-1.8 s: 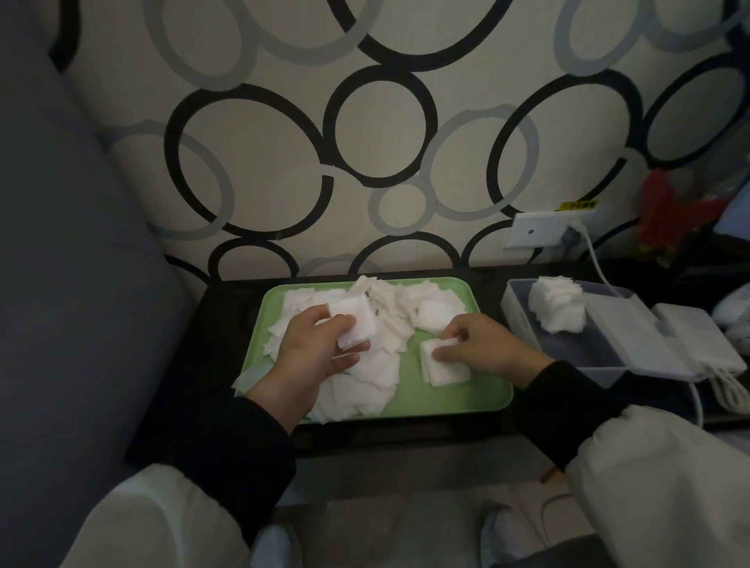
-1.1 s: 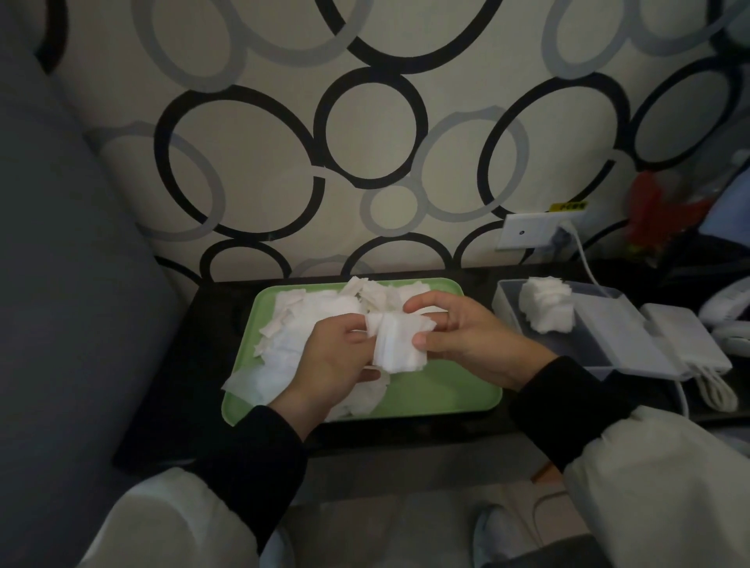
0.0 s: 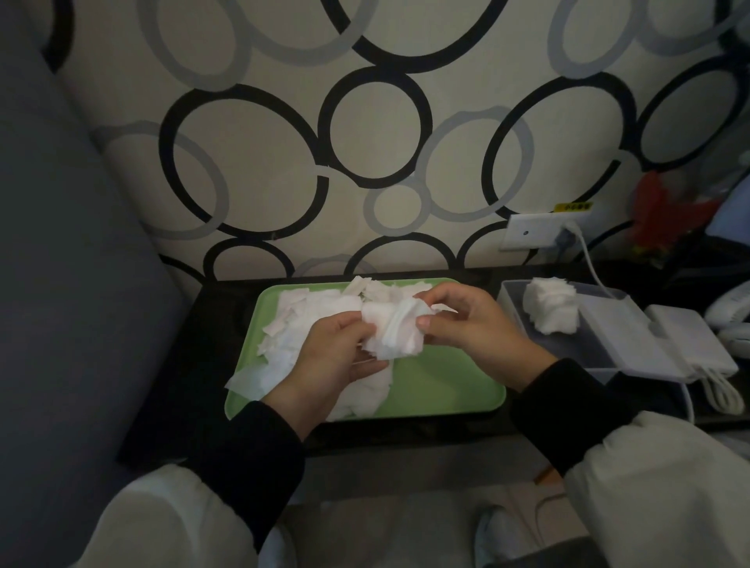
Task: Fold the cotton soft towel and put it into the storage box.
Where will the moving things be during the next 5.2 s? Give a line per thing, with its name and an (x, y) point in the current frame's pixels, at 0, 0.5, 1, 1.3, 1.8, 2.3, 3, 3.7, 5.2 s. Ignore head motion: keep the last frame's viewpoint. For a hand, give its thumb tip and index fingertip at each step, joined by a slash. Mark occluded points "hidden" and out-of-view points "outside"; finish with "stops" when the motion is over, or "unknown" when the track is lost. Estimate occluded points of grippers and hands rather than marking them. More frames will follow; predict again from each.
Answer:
stack of white cotton pads: (394, 329) (398, 330) (410, 330) (418, 335) (445, 335) (557, 304) (567, 318) hidden (553, 321)
folded white cotton pad: (404, 324) (420, 301) (414, 324) (419, 332) hidden hidden hidden hidden hidden
stack of white cotton pads: (430, 315) (430, 315) (430, 315) (430, 315) (430, 315) (430, 315) (430, 315) hidden (371, 306)
left hand: (375, 325)/(383, 328) (376, 323)/(386, 324) (405, 333)/(405, 323) (412, 328)/(419, 325) (449, 340)/(445, 325) (500, 331)/(499, 329) (534, 347)/(541, 340) (455, 313)/(462, 314) (368, 295)/(367, 280)
right hand: (417, 324)/(418, 314) (430, 301)/(427, 294) (417, 325)/(416, 298) (416, 336)/(422, 298) (443, 339)/(437, 295) (550, 305)/(546, 292) (576, 310)/(558, 302) (493, 301)/(473, 292) (377, 321)/(381, 295)

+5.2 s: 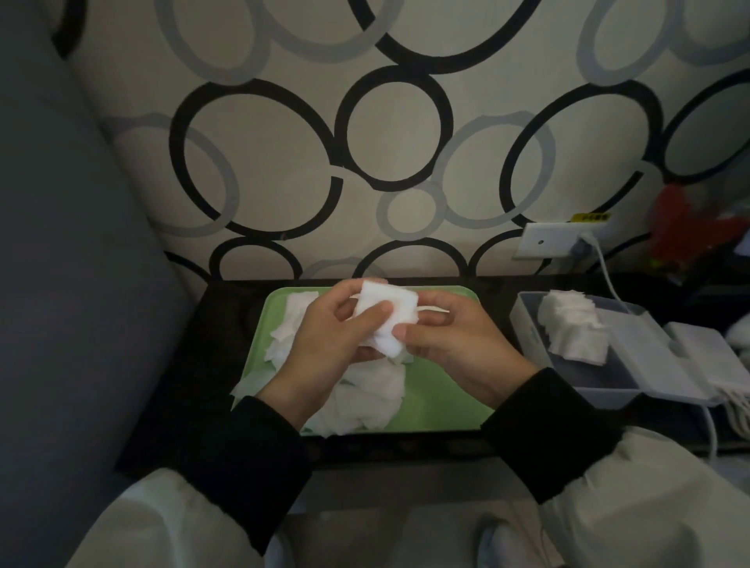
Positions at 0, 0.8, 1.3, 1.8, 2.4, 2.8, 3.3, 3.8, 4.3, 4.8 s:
stack of white cotton pads: (386, 315) (378, 320) (379, 320) (394, 337) (393, 333) (374, 324) (352, 312) (354, 317) (388, 330) (392, 331)
white cotton pad: hidden hidden hidden hidden hidden hidden hidden (428, 299) (405, 321) (417, 325)
left hand: (386, 306)/(385, 289) (363, 301)/(363, 298) (365, 299)/(372, 289) (390, 323)/(385, 312) (393, 324)/(381, 307) (370, 321)/(370, 302) (347, 305)/(353, 296) (349, 309)/(351, 298) (391, 322)/(396, 309) (384, 319)/(397, 311)
right hand: (394, 333)/(397, 305) (405, 310)/(398, 313) (399, 314)/(387, 314) (412, 322)/(400, 324) (403, 306)/(394, 309) (432, 305)/(434, 289) (405, 319)/(410, 310) (437, 302)/(430, 306) (413, 317)/(404, 309) (423, 315)/(411, 300)

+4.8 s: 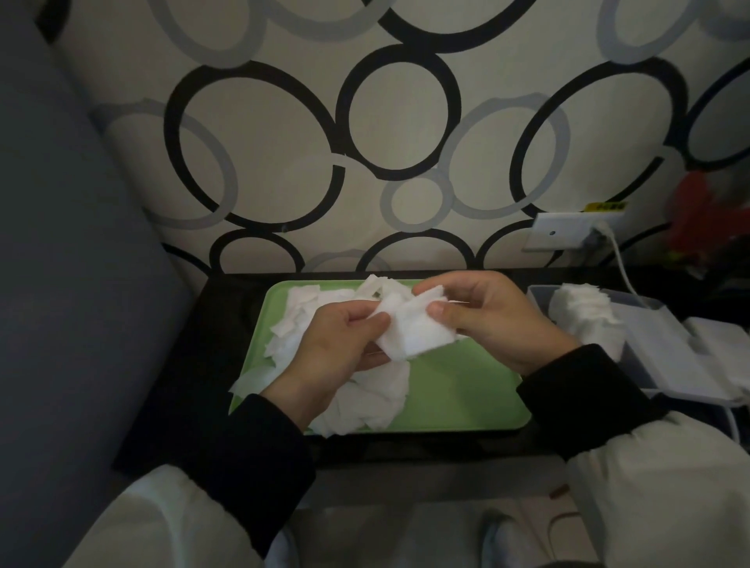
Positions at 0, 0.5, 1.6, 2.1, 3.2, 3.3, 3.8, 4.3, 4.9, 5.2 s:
stack of white cotton pads: (396, 328) (414, 339) (348, 293) (361, 305) (412, 321) (409, 317) (424, 305) (411, 303) (414, 314) (405, 322)
white cotton pad: (422, 321) (417, 338) hidden hidden hidden hidden hidden hidden hidden hidden
white cotton pad: hidden hidden hidden (432, 282) (417, 318) hidden hidden hidden hidden hidden
white cotton pad: hidden hidden hidden hidden hidden (463, 324) (457, 326) (470, 352) (474, 353) (480, 302)
left hand: (387, 315)/(401, 307) (404, 323)/(420, 319) (346, 287)/(344, 279) (362, 300)/(361, 289) (412, 323)/(418, 308) (400, 313)/(407, 297) (417, 302)/(422, 288) (404, 299)/(411, 286) (408, 309)/(412, 295) (402, 317)/(398, 303)
right hand: (429, 311)/(416, 295) (409, 330)/(416, 289) (396, 314)/(386, 311) (432, 282)/(433, 258) (419, 319)/(434, 285) (458, 293)/(468, 282) (464, 330)/(459, 314) (469, 348)/(466, 356) (482, 350)/(484, 345) (480, 299)/(475, 293)

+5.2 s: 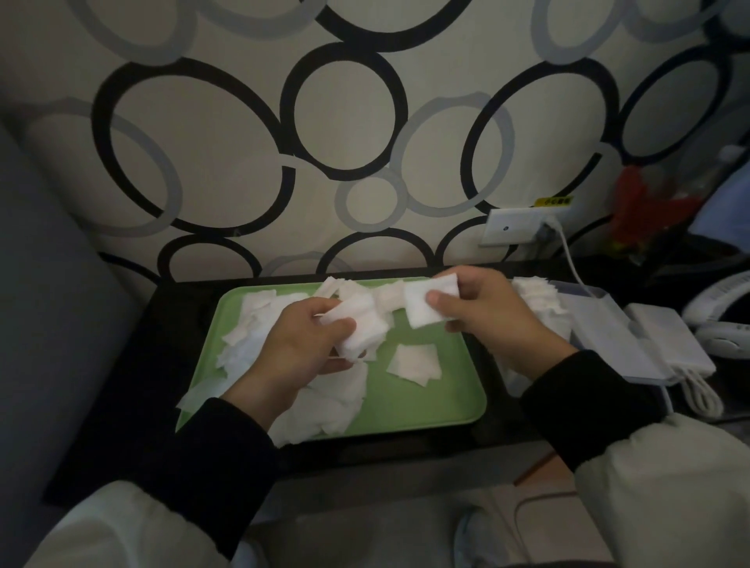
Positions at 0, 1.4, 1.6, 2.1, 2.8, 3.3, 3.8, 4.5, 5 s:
stack of white cotton pads: (357, 323) (358, 323) (364, 325) (365, 328) (364, 322) (369, 319) (372, 324) (369, 320) (369, 327)
white cotton pad: (415, 363) (415, 363) (409, 364) (407, 369) (376, 329) (375, 322) (373, 328) (369, 320) (396, 305)
left hand: (353, 319)/(350, 305) (358, 316)/(354, 303) (365, 320)/(358, 305) (366, 321)/(362, 308) (356, 323)/(354, 303) (353, 324)/(366, 305) (354, 318)/(372, 305) (353, 285)/(375, 306) (367, 319)/(373, 310)
right hand: (429, 297)/(425, 291) (414, 316)/(412, 322) (414, 362)/(417, 330) (412, 366)/(416, 363) (387, 332)/(383, 299) (384, 324)/(392, 299) (379, 324)/(367, 304) (374, 313)/(376, 304) (406, 296)/(412, 289)

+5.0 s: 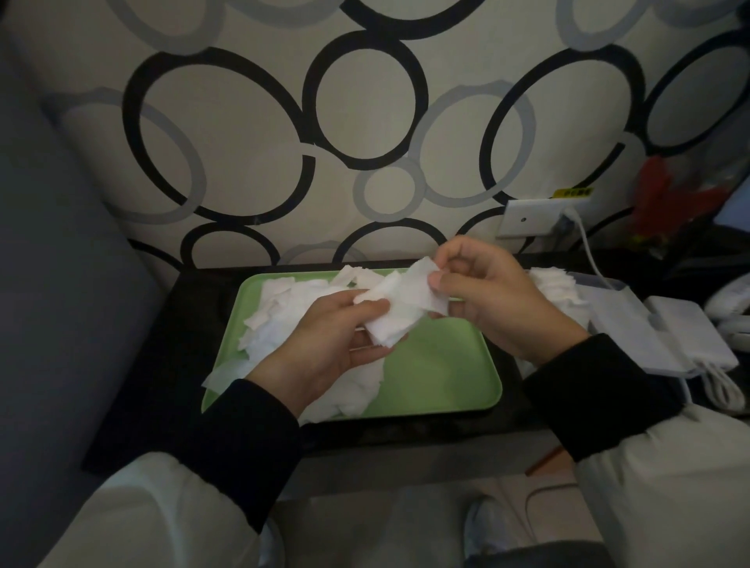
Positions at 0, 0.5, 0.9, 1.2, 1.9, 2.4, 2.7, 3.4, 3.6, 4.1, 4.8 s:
stack of white cotton pads: (389, 312) (411, 320) (418, 318) (438, 319) (571, 285) (581, 330) (573, 330) stops
white cotton pad: (418, 288) (413, 319) hidden hidden hidden hidden hidden hidden hidden hidden hidden
stack of white cotton pads: hidden hidden hidden hidden (417, 284) (417, 284) (417, 284) (417, 284) (417, 284) (417, 283) (424, 268)
left hand: (387, 304)/(392, 295) (391, 321)/(403, 303) (395, 276)/(410, 298) (435, 321)/(430, 298) (523, 299)/(513, 293) (540, 349)/(541, 337) (536, 354)/(539, 338) (489, 336)/(490, 325) (436, 325)/(440, 319) (297, 290)/(307, 285) (319, 292)/(322, 284)
right hand: (427, 281)/(433, 273) (416, 314)/(425, 289) (423, 315)/(438, 287) (443, 311)/(454, 275) (570, 293)/(565, 279) (578, 332)/(562, 310) (575, 329)/(558, 305) (562, 299)/(548, 286) (481, 296)/(478, 287) (422, 287)/(424, 271) (424, 276)/(422, 268)

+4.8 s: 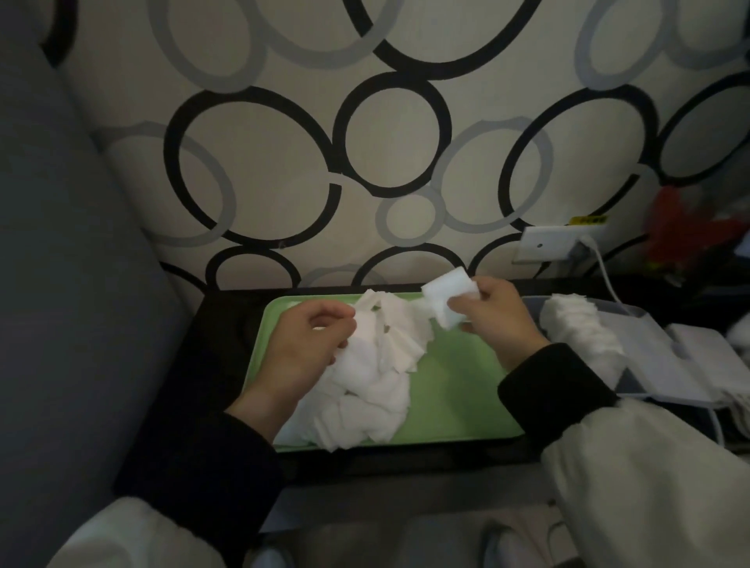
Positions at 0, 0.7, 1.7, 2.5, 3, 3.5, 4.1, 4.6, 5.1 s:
stack of white cotton pads: (450, 294) (401, 328) (312, 308) (289, 318) (343, 333) (384, 347) (318, 322) (319, 341) (321, 340)
white cotton pad: hidden hidden hidden (357, 311) (374, 327) (387, 347) hidden hidden hidden
left hand: (352, 318)/(355, 310) (368, 310)/(376, 313) (308, 303)/(306, 294) (283, 310)/(281, 300) (346, 325)/(339, 312) (374, 327)/(382, 324) (314, 313)/(315, 301) (316, 330)/(317, 320) (319, 332)/(314, 320)
right hand: (451, 302)/(448, 294) (432, 322)/(421, 307) (432, 314)/(426, 313) (366, 314)/(370, 313) (376, 333)/(372, 313) (389, 354)/(390, 345) (368, 395)/(366, 394) (361, 436)/(362, 402) (371, 371)/(376, 375)

